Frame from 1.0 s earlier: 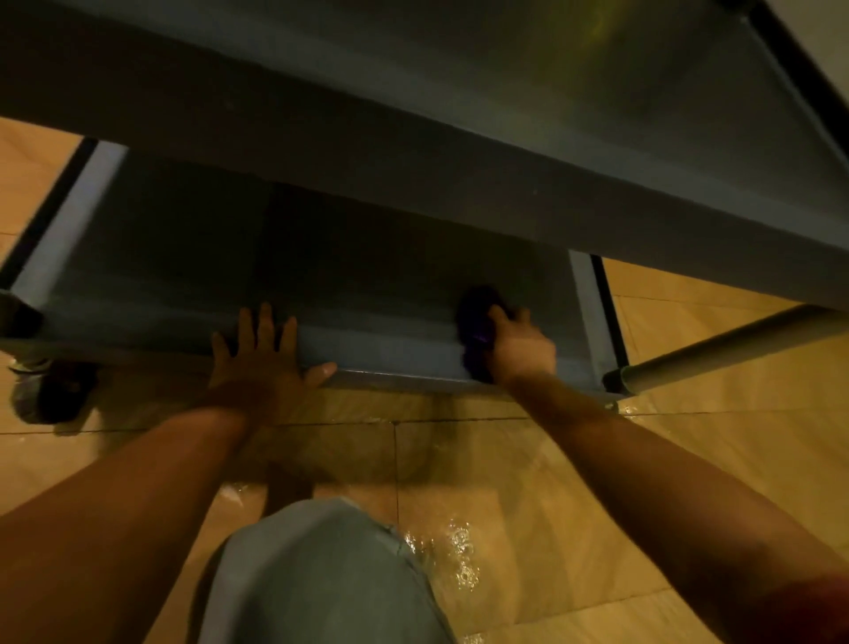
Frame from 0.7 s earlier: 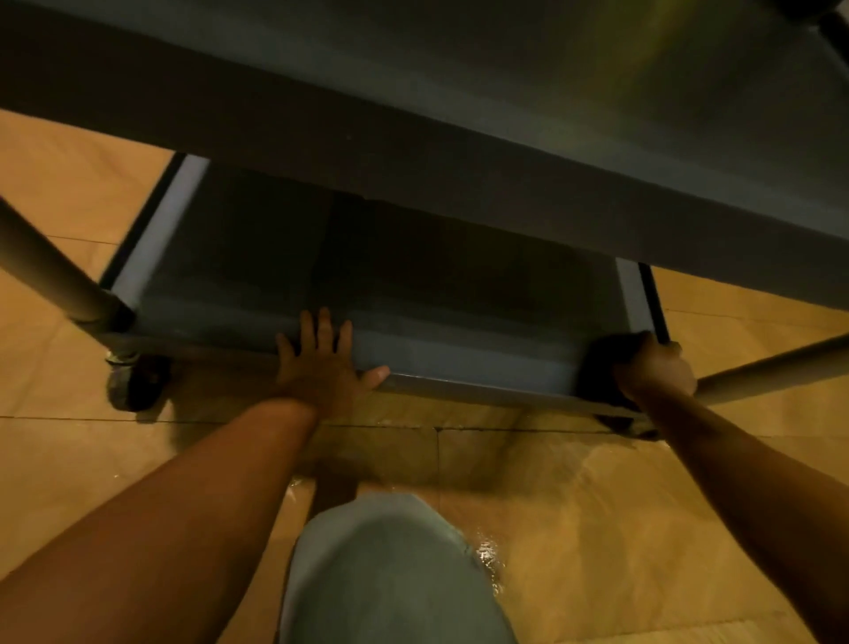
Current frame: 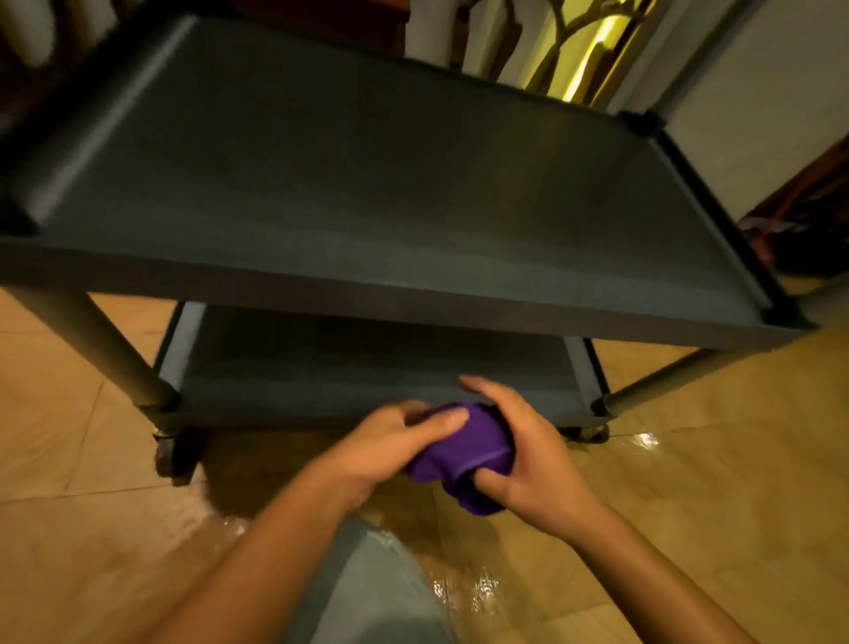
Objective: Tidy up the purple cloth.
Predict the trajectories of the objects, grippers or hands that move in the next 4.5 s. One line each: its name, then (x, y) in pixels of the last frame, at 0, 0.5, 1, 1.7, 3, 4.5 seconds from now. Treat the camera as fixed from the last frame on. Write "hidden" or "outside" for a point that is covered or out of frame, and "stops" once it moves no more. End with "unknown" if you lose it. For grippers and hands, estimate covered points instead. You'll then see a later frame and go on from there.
purple cloth: (464, 454) hidden hidden hidden hidden outside

